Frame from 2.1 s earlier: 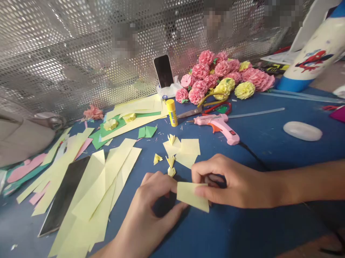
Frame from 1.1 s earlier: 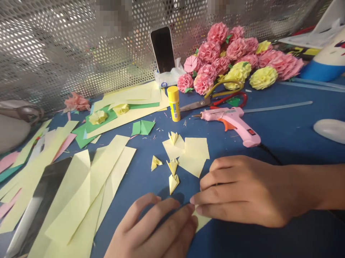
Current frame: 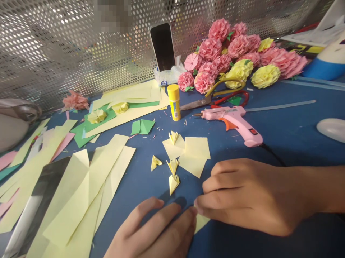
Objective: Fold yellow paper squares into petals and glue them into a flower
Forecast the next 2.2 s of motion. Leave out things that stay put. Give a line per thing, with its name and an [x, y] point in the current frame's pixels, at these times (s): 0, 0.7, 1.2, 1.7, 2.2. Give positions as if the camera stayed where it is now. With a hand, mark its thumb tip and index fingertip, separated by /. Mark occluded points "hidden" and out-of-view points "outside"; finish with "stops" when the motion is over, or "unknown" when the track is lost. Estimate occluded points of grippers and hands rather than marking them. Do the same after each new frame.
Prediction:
yellow paper square: [200, 220] [200, 215] [201, 221] [195, 231] [200, 234]
left hand: [180, 229]/[195, 225] [187, 244]/[193, 228] [202, 230]/[192, 216] [177, 218]/[189, 222] [190, 233]/[199, 223]
right hand: [220, 215]/[207, 214] [228, 218]/[229, 222] [205, 235]/[210, 212] [214, 208]/[208, 218] [211, 217]/[211, 229]

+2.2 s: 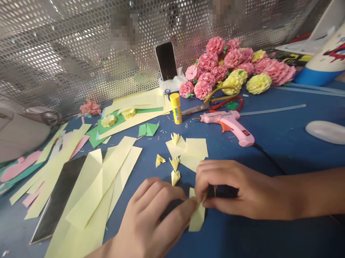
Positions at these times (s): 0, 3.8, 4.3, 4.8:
yellow paper square: [196, 214] [198, 205] [205, 213] [202, 200]
right hand: [206, 202]/[205, 209] [204, 248]/[178, 218] [203, 205]/[210, 199] [205, 205]/[224, 202]

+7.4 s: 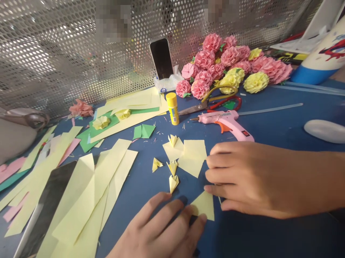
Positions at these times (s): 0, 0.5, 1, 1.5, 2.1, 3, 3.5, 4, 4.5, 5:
yellow paper square: [204, 205] [204, 207] [195, 202] [204, 208] [205, 210] [200, 205] [201, 195] [205, 206] [203, 202] [202, 202]
left hand: [202, 250]/[204, 220] outside/[194, 222] [187, 230]/[194, 215] unknown
right hand: [220, 205]/[226, 199] [209, 205]/[216, 189] [205, 207]/[214, 204] [204, 201]/[204, 200] [214, 215]/[215, 206] [209, 209]/[211, 206] [202, 193]/[204, 190] [199, 195]/[205, 200] [205, 193]/[213, 199] [207, 198]/[212, 199]

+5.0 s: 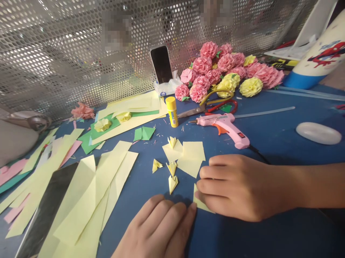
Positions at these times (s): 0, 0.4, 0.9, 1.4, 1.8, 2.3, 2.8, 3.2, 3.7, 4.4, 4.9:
yellow paper square: [201, 201] [201, 203] [202, 201] [195, 193] stops
left hand: [182, 221]/[194, 210] [185, 221]/[195, 211] [186, 225]/[195, 212] [186, 225]/[198, 208] [185, 231]/[196, 213] [190, 247]/[202, 220] [187, 244]/[203, 223] [189, 242]/[202, 222] [190, 239]/[199, 217] [195, 246]/[198, 214] [190, 237]/[197, 217]
right hand: [205, 197]/[210, 199] [205, 198]/[210, 200] [219, 203]/[238, 214] [208, 196]/[207, 199] [203, 195]/[206, 198] [199, 190]/[205, 194] [194, 189]/[203, 192] [196, 189]/[203, 193] [207, 196]/[203, 199] [207, 193]/[213, 194] [203, 188]/[208, 191]

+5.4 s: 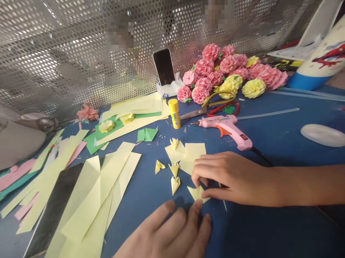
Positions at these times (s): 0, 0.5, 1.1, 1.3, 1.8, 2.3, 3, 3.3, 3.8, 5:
yellow paper square: [198, 194] [200, 202] [205, 207] [205, 210] [204, 212] [205, 213] [206, 212] [202, 201] [201, 200] [201, 197]
left hand: [194, 235]/[207, 218] [180, 228]/[191, 213] [190, 221]/[201, 210] [190, 224]/[200, 211] [189, 226]/[198, 214] [191, 234]/[199, 216] [191, 248]/[201, 225] [190, 244]/[197, 228] [191, 244]/[201, 227] [191, 241]/[203, 228]
right hand: [199, 193]/[201, 188] [209, 201]/[218, 206] [200, 207]/[204, 193] [199, 205]/[206, 199] [206, 203]/[217, 206] [218, 218]/[216, 213] [214, 234]/[210, 206] [211, 200]/[217, 206] [204, 193]/[208, 198] [217, 212]/[225, 214]

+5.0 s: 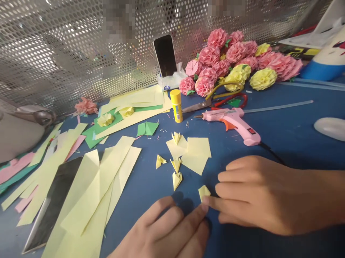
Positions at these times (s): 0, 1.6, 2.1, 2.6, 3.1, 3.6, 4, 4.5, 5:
yellow paper square: [204, 193] [205, 194] [205, 195] [204, 195] [186, 181] [165, 170] stops
yellow paper square: [199, 147] [199, 147] [199, 147] [199, 147] [198, 146] [198, 147] [204, 154] [203, 210] [202, 206]
folded yellow paper petal: [177, 180] [177, 180] [177, 180] [177, 180] [177, 181] [158, 175] stops
left hand: [194, 238]/[205, 225] [198, 246]/[204, 227] [199, 246]/[206, 227] [199, 240]/[207, 223] [187, 237]/[195, 210] [174, 230]/[182, 201] [182, 227]/[189, 209] [190, 236]/[196, 225] unknown

